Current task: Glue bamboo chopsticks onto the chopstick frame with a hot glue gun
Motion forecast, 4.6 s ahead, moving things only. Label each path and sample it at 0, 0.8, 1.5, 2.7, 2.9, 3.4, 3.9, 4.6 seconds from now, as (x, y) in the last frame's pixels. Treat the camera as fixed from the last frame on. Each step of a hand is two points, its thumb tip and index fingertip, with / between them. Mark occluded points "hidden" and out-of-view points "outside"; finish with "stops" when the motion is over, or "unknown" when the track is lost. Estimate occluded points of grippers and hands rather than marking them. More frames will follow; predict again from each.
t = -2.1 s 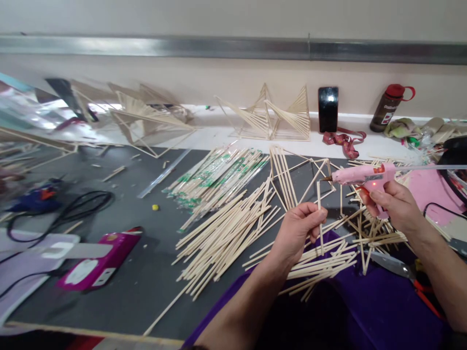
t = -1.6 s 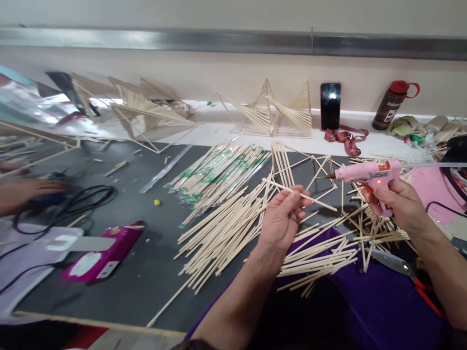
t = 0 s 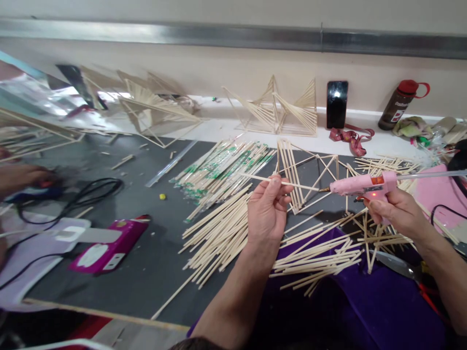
pink hot glue gun: (369, 186) (368, 185) (372, 182) (410, 155) (417, 152) (446, 188) (449, 182) (452, 188)
single bamboo chopstick: (283, 183) (283, 183) (283, 184) (286, 184) (287, 183) (303, 189) (302, 192) (311, 199)
left hand: (282, 175)/(279, 180) (282, 175)/(278, 181) (281, 174)/(277, 181) (289, 178)/(286, 181) (291, 179)/(287, 182) (312, 186)/(303, 190) (309, 191)/(302, 194) (317, 195)/(310, 199)
right hand: (367, 203)/(371, 215) (368, 202)/(371, 213) (372, 197)/(368, 204) (399, 206)/(396, 173) (409, 197)/(402, 169) (462, 201)/(461, 201) (444, 184)/(446, 183) (458, 194)/(466, 197)

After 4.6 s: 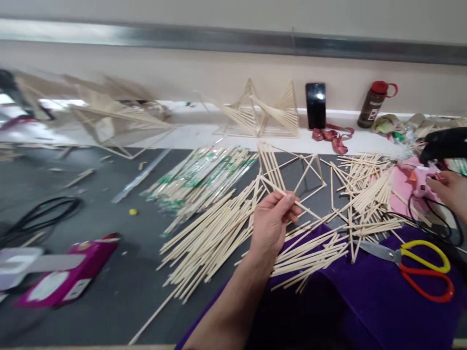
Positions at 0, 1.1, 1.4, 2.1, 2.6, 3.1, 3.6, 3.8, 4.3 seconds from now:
single bamboo chopstick: (292, 199) (282, 153) (284, 160) (285, 169) (284, 172) stops
left hand: (297, 195)/(291, 199) (247, 153)/(245, 138) (259, 145)/(258, 135) (266, 147)/(262, 138) stops
right hand: (426, 182)/(432, 184) (272, 135)/(274, 141) (277, 147)/(280, 150) (282, 159)/(281, 159) (278, 161)/(278, 162) stops

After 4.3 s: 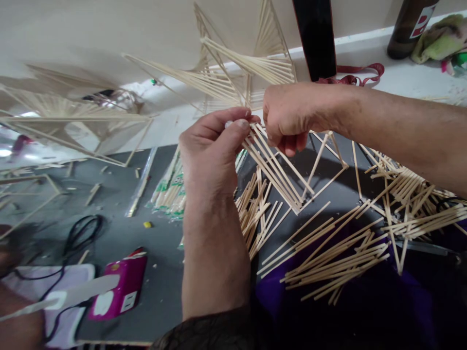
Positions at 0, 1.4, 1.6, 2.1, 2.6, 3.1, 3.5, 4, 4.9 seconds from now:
left hand: (255, 121)/(246, 112) (306, 201)/(302, 209) (296, 204)/(296, 207) (317, 215)/(321, 217) (311, 199)/(311, 193) (307, 196)/(310, 190) (308, 197)/(309, 189) (307, 196)/(308, 190) (306, 197)/(308, 193)
right hand: (277, 145)/(272, 147) (272, 149)/(274, 148) (271, 148)/(273, 146) (269, 148)/(271, 148) (266, 152)/(269, 150) (266, 149)/(273, 146) (265, 152)/(274, 148) (266, 154)/(274, 146) (266, 156)/(271, 149)

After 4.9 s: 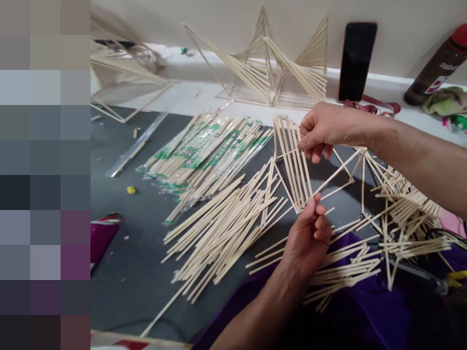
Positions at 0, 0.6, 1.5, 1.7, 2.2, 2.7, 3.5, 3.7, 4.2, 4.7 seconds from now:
right hand: (295, 154)/(304, 150) (297, 153)/(306, 152) (296, 128)/(294, 132) (296, 128)/(294, 133) (296, 128)/(295, 132) (294, 129)/(293, 131) (295, 129)/(293, 130) (295, 127)/(292, 129) (294, 126)/(292, 130) (296, 123)/(297, 128)

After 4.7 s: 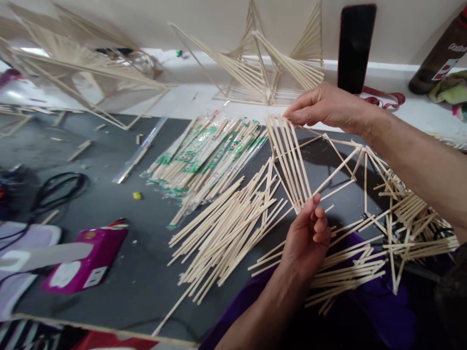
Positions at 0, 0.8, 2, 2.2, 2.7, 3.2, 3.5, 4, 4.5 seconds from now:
pink hot glue gun: hidden hidden hidden outside outside outside outside (397, 75) (355, 74)
right hand: (291, 120)/(292, 126) (310, 99)/(311, 106) (392, 133)/(393, 140) outside outside outside outside (384, 119)/(380, 107) (341, 94)/(351, 109)

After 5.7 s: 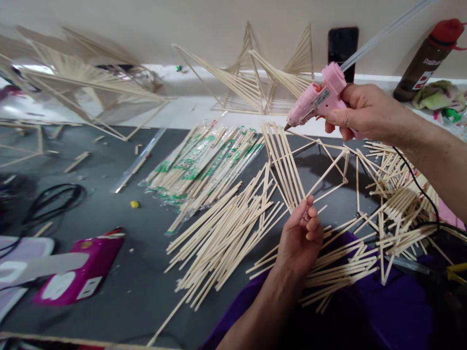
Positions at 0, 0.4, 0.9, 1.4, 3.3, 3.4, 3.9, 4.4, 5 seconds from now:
pink hot glue gun: (321, 99) (328, 105) (392, 98) (422, 116) hidden hidden hidden hidden hidden
right hand: (317, 112)/(328, 124) (326, 114)/(332, 125) (388, 109)/(388, 110) (416, 128)/(419, 129) (343, 122)/(342, 120) (320, 128)/(316, 129) (289, 154)/(295, 157) (296, 151)/(299, 155) (297, 145)/(299, 151)

